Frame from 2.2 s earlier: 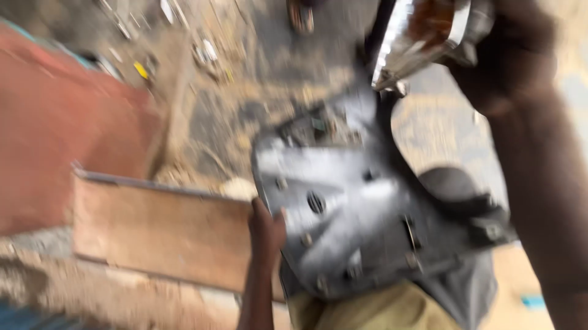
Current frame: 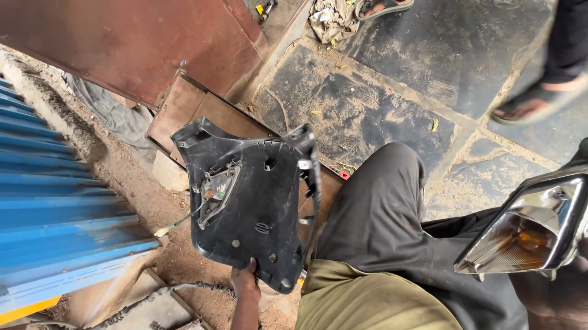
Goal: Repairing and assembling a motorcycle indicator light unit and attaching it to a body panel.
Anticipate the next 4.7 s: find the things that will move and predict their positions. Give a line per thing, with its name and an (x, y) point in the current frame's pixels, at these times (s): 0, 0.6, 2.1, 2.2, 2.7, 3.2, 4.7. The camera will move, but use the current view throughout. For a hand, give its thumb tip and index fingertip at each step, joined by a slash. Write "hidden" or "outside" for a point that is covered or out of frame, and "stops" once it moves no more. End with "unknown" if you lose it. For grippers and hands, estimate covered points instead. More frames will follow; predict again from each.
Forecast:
chrome indicator housing with amber bulb: (526, 229) (479, 217) (388, 234) (362, 239) (365, 240) (337, 289) (206, 247)
clear indicator lens cover: hidden hidden (347, 56) (347, 56) (347, 56) (347, 56) (258, 199)
left hand: (253, 258)/(248, 255) (264, 267)/(259, 258) (280, 237)/(276, 210) (325, 240)/(319, 187) (344, 224)/(348, 209) (347, 310)/(345, 256) (213, 259)/(216, 250)
right hand: (545, 240)/(555, 216) (525, 213)/(489, 199) (423, 213)/(394, 199) (388, 238)/(373, 201) (367, 240)/(367, 212) (355, 305)/(327, 260) (278, 224)/(255, 181)

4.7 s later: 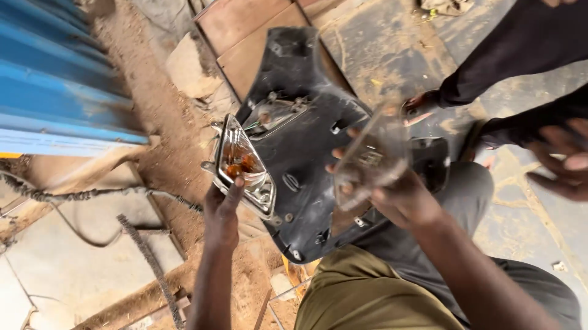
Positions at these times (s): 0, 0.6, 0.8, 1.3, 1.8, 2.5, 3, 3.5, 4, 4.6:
chrome indicator housing with amber bulb: (243, 168) (240, 186) (242, 186) (239, 178) (321, 213) outside outside stops
clear indicator lens cover: (372, 158) (313, 147) (314, 147) (311, 154) (449, 191) outside outside outside outside outside
left hand: (244, 183)/(244, 174) (253, 202)/(252, 196) (255, 200)/(254, 196) (256, 198)/(254, 190) (297, 228)/(291, 191) (426, 321)/(436, 270) outside outside/(539, 290) outside/(564, 327) outside
right hand: (375, 195)/(353, 132) (300, 169)/(318, 146) (308, 179)/(325, 150) (331, 170)/(307, 149) (499, 239)/(410, 183) outside outside outside/(572, 323) outside outside/(576, 329)

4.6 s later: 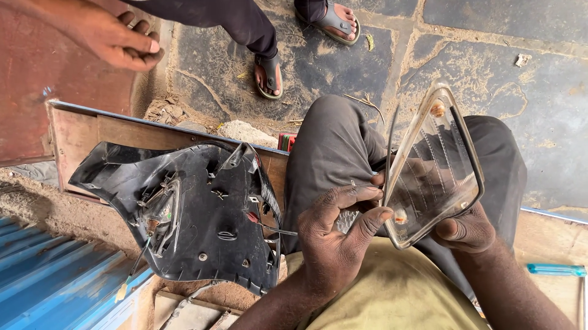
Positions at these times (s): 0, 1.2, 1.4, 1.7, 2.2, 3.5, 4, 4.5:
clear indicator lens cover: (432, 168) (406, 197) (401, 200) (399, 204) (397, 203) (394, 192) (364, 171) (420, 182)
left hand: (388, 212)/(374, 194) (376, 188)/(359, 168) (369, 183)/(361, 168) (366, 182)/(359, 173) (380, 193)/(353, 166) (362, 166)/(360, 143) (332, 158)/(326, 147) (385, 176)/(383, 166)
right hand: (451, 227)/(402, 161) (428, 252)/(388, 189) (423, 255)/(381, 192) (428, 252)/(388, 191) (422, 252)/(386, 187) (409, 221)/(377, 189) (387, 211)/(411, 174) (454, 213)/(455, 205)

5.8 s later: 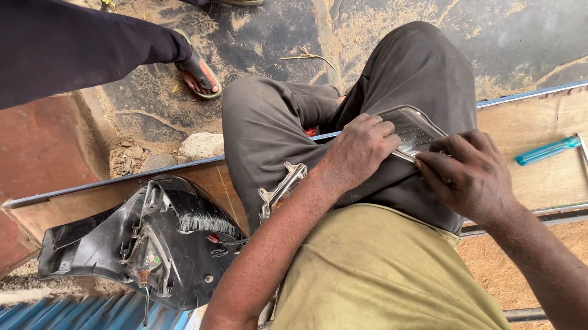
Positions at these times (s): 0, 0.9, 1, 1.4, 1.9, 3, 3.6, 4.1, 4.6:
clear indicator lens cover: (409, 133) (403, 134) (402, 134) (403, 134) (407, 131) (424, 65) (373, 72) (318, 84) (317, 111)
left hand: (389, 143)/(388, 147) (368, 131)/(365, 140) (363, 126)/(358, 136) (357, 130)/(360, 133) (358, 142)/(360, 140) (369, 152)/(362, 134) (325, 136)/(320, 112) (334, 121)/(320, 100) (262, 176)/(238, 154)
right hand: (420, 167)/(421, 156) (423, 167)/(424, 156) (424, 168)/(425, 157) (427, 168)/(426, 156) (437, 155)/(444, 132) (382, 131)/(378, 41) (340, 133)/(328, 78) (317, 152)/(301, 135) (310, 153)/(294, 101)

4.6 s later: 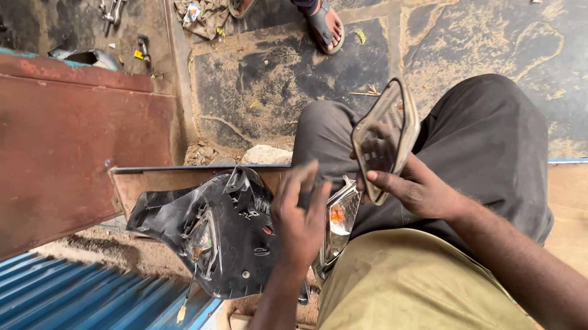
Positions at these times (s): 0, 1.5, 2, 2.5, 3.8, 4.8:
chrome indicator housing with amber bulb: (338, 225) (319, 224) (321, 217) (320, 213) (315, 188) (312, 179)
clear indicator lens cover: (386, 139) (346, 205) (334, 211) (328, 210) (327, 187) (325, 177)
left hand: (330, 184)/(314, 162) (290, 234)/(294, 242) (289, 215)/(309, 217) (283, 209)/(309, 214) (291, 175)/(312, 177) (327, 176)/(309, 169)
right hand: (374, 174)/(366, 128) (356, 237)/(336, 174) (352, 235)/(326, 181) (347, 233)/(325, 179) (339, 213)/(323, 163) (338, 207)/(339, 157)

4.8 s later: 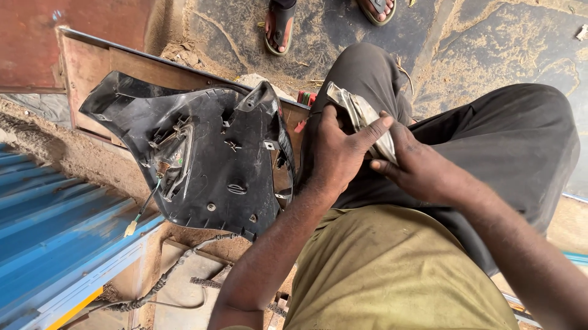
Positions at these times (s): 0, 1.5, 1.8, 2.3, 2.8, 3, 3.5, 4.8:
chrome indicator housing with amber bulb: (358, 124) (378, 145) (404, 145) (535, 132) (523, 93) (510, 86) (500, 73) (487, 77)
clear indicator lens cover: (372, 126) (393, 154) (416, 150) (557, 146) (549, 101) (535, 93) (530, 73) (509, 78)
left hand: (389, 123)/(362, 111) (352, 152)/(358, 132) (370, 143)/(386, 120) (458, 107)/(484, 90) (468, 69)/(483, 65) (469, 65)/(492, 54) (479, 60)/(490, 46) (479, 103)/(414, 14)
right hand: (372, 163)/(387, 112) (398, 198)/(434, 136) (423, 194)/(452, 128) (540, 202)/outside (544, 164)/outside (533, 152)/outside (530, 136)/(572, 40) (499, 129)/(556, 55)

